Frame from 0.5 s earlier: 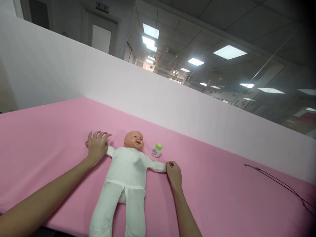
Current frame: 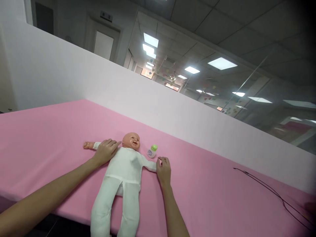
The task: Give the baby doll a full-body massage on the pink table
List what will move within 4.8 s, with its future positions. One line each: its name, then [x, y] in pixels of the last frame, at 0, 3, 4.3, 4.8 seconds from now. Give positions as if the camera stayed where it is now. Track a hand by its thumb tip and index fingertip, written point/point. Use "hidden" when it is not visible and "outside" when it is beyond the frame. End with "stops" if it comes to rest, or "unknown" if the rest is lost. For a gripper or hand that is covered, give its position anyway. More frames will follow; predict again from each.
left hand: [116, 146]/[121, 143] [137, 149]/[154, 155] [117, 135]/[114, 141] [121, 136]/[117, 144]
right hand: [160, 160]/[157, 158] [142, 163]/[146, 151] [157, 161]/[161, 158] [144, 147]/[145, 146]

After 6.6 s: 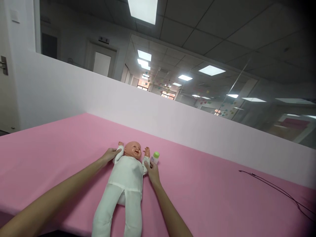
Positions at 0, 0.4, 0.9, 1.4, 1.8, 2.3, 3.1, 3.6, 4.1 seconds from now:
left hand: [123, 150]/[120, 154] [111, 168]/[109, 167] [121, 153]/[119, 155] unknown
right hand: [144, 161]/[144, 163] [146, 178]/[145, 177] [145, 163]/[145, 165] [145, 166]/[147, 168] [146, 169]/[146, 169] [155, 171]/[157, 169] [163, 164]/[165, 158] [152, 158]/[155, 151] [123, 175]/[139, 155]

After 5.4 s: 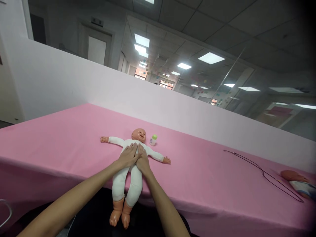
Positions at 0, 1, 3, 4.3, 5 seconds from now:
left hand: [141, 152]/[137, 144] [132, 153]/[128, 146] [106, 218]/[117, 210] [125, 152]/[126, 151] [112, 175]/[115, 174]
right hand: [134, 152]/[137, 144] [139, 157]/[143, 151] [164, 152]/[165, 156] [141, 146]/[141, 150] [156, 139]/[156, 143]

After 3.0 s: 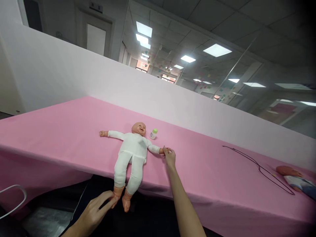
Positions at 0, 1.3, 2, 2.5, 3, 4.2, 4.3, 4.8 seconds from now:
left hand: [107, 205]/[118, 198] [125, 144]/[127, 144] [113, 167]/[116, 166] [112, 176]/[117, 171] [126, 147]/[127, 144] [113, 177]/[119, 174] [108, 188]/[114, 183] [127, 148]/[129, 146]
right hand: [164, 146]/[165, 149] [142, 140]/[141, 143] [157, 133]/[156, 137] [156, 137]/[157, 142] [144, 140]/[143, 144] [156, 138]/[157, 140] [162, 138]/[163, 142] [140, 145]/[140, 147]

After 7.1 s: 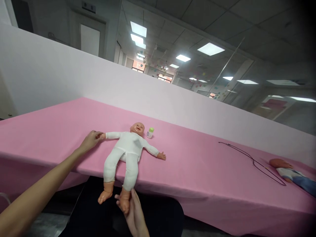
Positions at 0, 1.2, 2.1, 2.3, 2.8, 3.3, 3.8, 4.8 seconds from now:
right hand: [133, 190]/[127, 186] [133, 191]/[135, 177] [137, 157]/[139, 151] [140, 164]/[142, 156] [126, 167]/[128, 158] [146, 186]/[145, 173] [151, 168]/[149, 161] [140, 169]/[140, 160]

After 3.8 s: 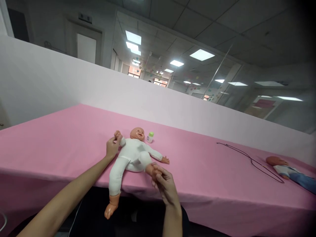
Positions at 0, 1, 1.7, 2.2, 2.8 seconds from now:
left hand: [119, 137]/[119, 143] [127, 142]/[125, 145] [107, 137]/[98, 133] [109, 139]/[110, 133] [125, 142]/[127, 143]
right hand: [154, 174]/[150, 166] [142, 175]/[142, 166] [159, 228]/[145, 204] [147, 233]/[134, 218] [151, 170]/[148, 169]

